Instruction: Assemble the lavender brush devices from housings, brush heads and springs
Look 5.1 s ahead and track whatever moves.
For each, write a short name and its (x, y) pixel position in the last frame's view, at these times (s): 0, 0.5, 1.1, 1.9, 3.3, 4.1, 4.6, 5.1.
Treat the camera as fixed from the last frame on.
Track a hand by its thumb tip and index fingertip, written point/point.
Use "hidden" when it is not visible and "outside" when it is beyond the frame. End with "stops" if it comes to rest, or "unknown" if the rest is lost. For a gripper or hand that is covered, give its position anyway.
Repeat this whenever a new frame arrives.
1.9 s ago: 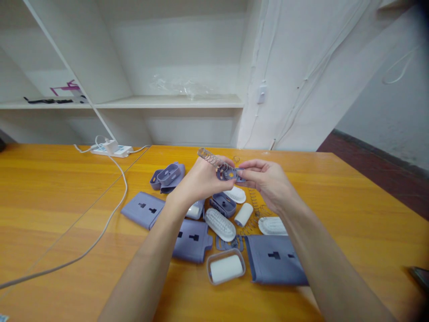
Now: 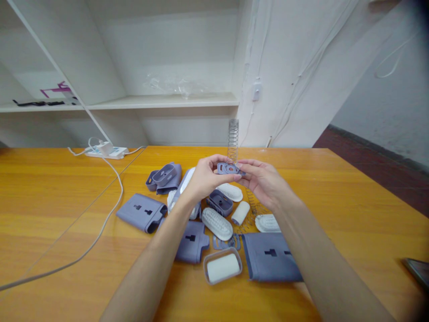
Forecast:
long metal coil spring: (233, 141) (226, 146) (222, 136) (256, 137) (258, 153) (258, 156) (260, 154) (265, 165)
left hand: (240, 179)/(232, 164) (244, 180)/(234, 167) (237, 177)/(230, 165) (237, 173)/(233, 162) (229, 174)/(230, 163) (229, 171)/(233, 164) (227, 167)/(228, 164) (231, 165)/(222, 162)
right hand: (237, 166)/(241, 162) (238, 167)/(245, 160) (236, 166)/(238, 163) (237, 167)/(235, 160) (230, 171)/(228, 166) (229, 176)/(226, 167) (225, 173)/(226, 167) (230, 170)/(230, 162)

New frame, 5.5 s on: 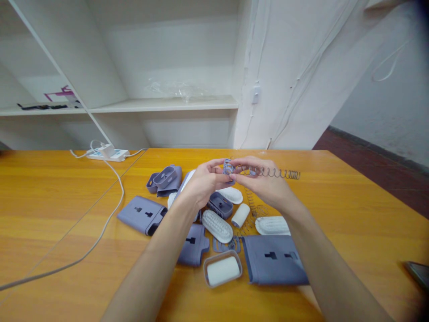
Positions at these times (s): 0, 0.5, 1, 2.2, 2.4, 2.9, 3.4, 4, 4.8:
small lavender plastic plate: (229, 168) (230, 177) (228, 178) (229, 179) (230, 178) (228, 175) (229, 176) (228, 179) (226, 181)
long metal coil spring: (267, 172) (264, 167) (255, 158) (253, 161) (254, 163) (255, 170) (254, 169) (252, 174) (252, 170)
left hand: (236, 179)/(229, 162) (227, 170)/(231, 173) (227, 171)/(228, 167) (228, 171)/(231, 168) (228, 172)/(230, 168) (228, 171)/(225, 167) (228, 173)/(226, 169) stops
right hand: (233, 175)/(229, 164) (233, 182)/(226, 172) (232, 181)/(228, 170) (231, 180)/(227, 172) (232, 178)/(229, 171) (231, 177)/(230, 171) (232, 179)/(230, 174) (232, 181)/(227, 176) (231, 183)/(224, 176)

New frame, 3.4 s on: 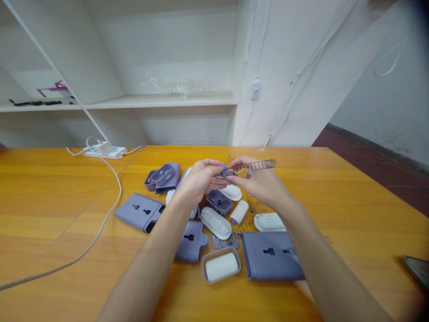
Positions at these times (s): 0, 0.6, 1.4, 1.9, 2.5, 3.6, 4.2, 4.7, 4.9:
right hand: (230, 176)/(228, 171) (231, 178)/(225, 173) (230, 179)/(222, 173) (231, 181)/(223, 173) (230, 180)/(221, 173) (231, 179)/(220, 174) (231, 178)/(223, 173) stops

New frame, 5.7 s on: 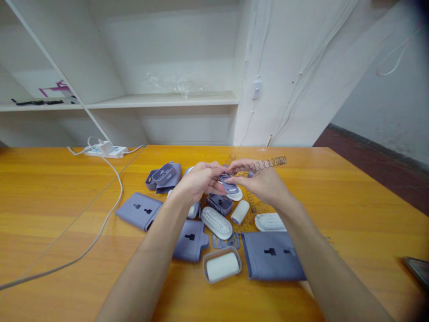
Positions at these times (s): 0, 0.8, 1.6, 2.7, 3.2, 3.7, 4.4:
small lavender plastic plate: (227, 181) (226, 173) (227, 171) (226, 175) (227, 180) stops
long metal coil spring: (259, 165) (251, 160) (254, 164) (251, 166) stops
left hand: (226, 172)/(230, 176) (224, 169)/(227, 164) (225, 169)/(226, 163) (224, 168)/(229, 166) (225, 170)/(230, 169) stops

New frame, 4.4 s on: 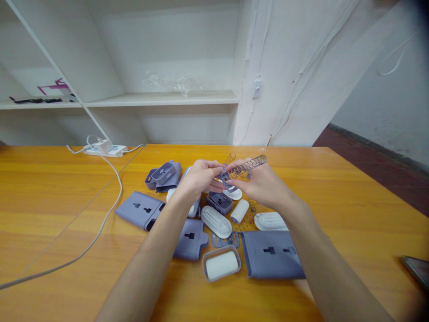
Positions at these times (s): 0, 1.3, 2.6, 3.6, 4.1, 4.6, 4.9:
left hand: (225, 170)/(230, 170) (225, 170)/(225, 169) (225, 167)/(224, 165) (226, 173)/(228, 170) (226, 170)/(226, 167) (224, 170)/(223, 166) (222, 171)/(221, 167)

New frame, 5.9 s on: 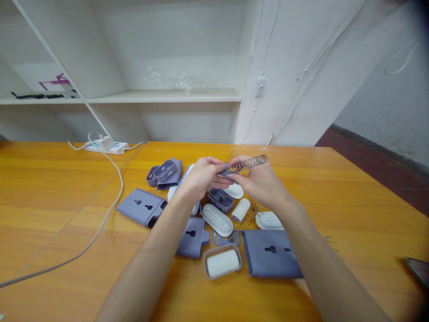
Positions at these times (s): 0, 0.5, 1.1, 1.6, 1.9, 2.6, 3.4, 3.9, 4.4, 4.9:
long metal coil spring: (248, 163) (245, 166) (249, 168) (254, 171) (256, 174) (249, 163) (245, 163) (248, 163) (246, 170) (242, 170)

